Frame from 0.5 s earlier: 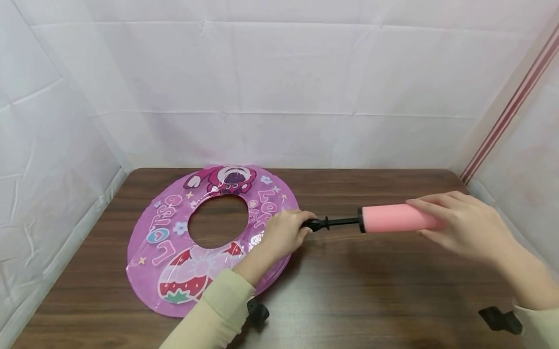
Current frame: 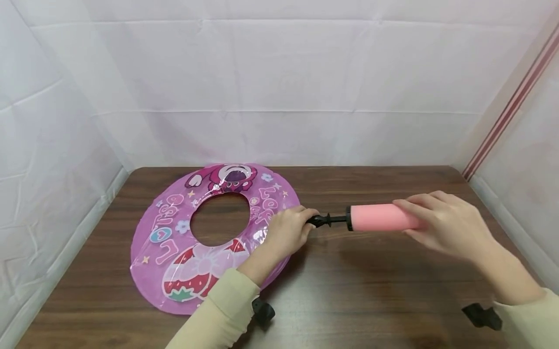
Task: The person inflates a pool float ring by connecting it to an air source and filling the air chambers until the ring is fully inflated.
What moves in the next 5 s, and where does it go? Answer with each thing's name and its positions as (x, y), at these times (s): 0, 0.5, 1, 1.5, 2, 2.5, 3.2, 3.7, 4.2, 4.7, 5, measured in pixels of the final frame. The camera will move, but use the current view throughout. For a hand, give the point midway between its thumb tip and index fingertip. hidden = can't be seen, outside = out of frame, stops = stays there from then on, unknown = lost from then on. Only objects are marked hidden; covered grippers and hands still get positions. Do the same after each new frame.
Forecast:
pink hand air pump: (372, 217) (351, 214) (404, 211) (363, 217) (356, 220) (407, 211) (350, 214) (375, 216) (379, 219) (353, 220) (374, 220)
right hand: (390, 215) (370, 208) (424, 210) (379, 214) (371, 217) (421, 210) (367, 208) (392, 213) (397, 216) (365, 217) (391, 219)

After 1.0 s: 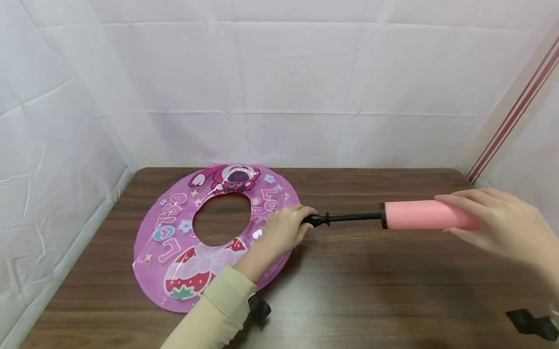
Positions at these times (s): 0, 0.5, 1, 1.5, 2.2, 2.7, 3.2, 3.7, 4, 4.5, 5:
pink hand air pump: (407, 215) (365, 221) (358, 223) (410, 216) (352, 216) (377, 219) (382, 223) (355, 223) (376, 224) (389, 221) (355, 217)
right hand: (427, 214) (381, 218) (373, 220) (424, 215) (369, 211) (394, 217) (399, 220) (367, 221) (393, 223) (407, 220) (370, 213)

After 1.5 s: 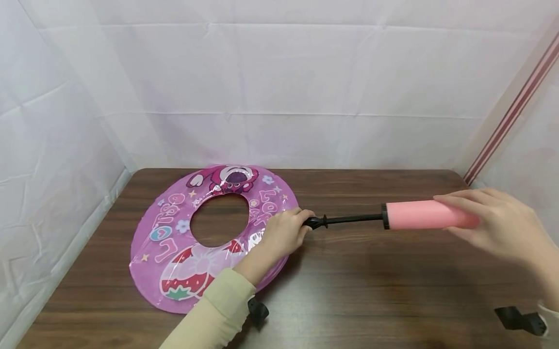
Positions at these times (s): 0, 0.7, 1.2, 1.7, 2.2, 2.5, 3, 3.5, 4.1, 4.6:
pink hand air pump: (408, 215) (350, 216) (374, 219) (379, 223) (352, 223) (373, 224) (387, 221) (352, 217) (393, 217) (365, 218)
right hand: (422, 214) (367, 211) (392, 216) (397, 220) (365, 220) (391, 222) (404, 219) (368, 213) (413, 216) (379, 216)

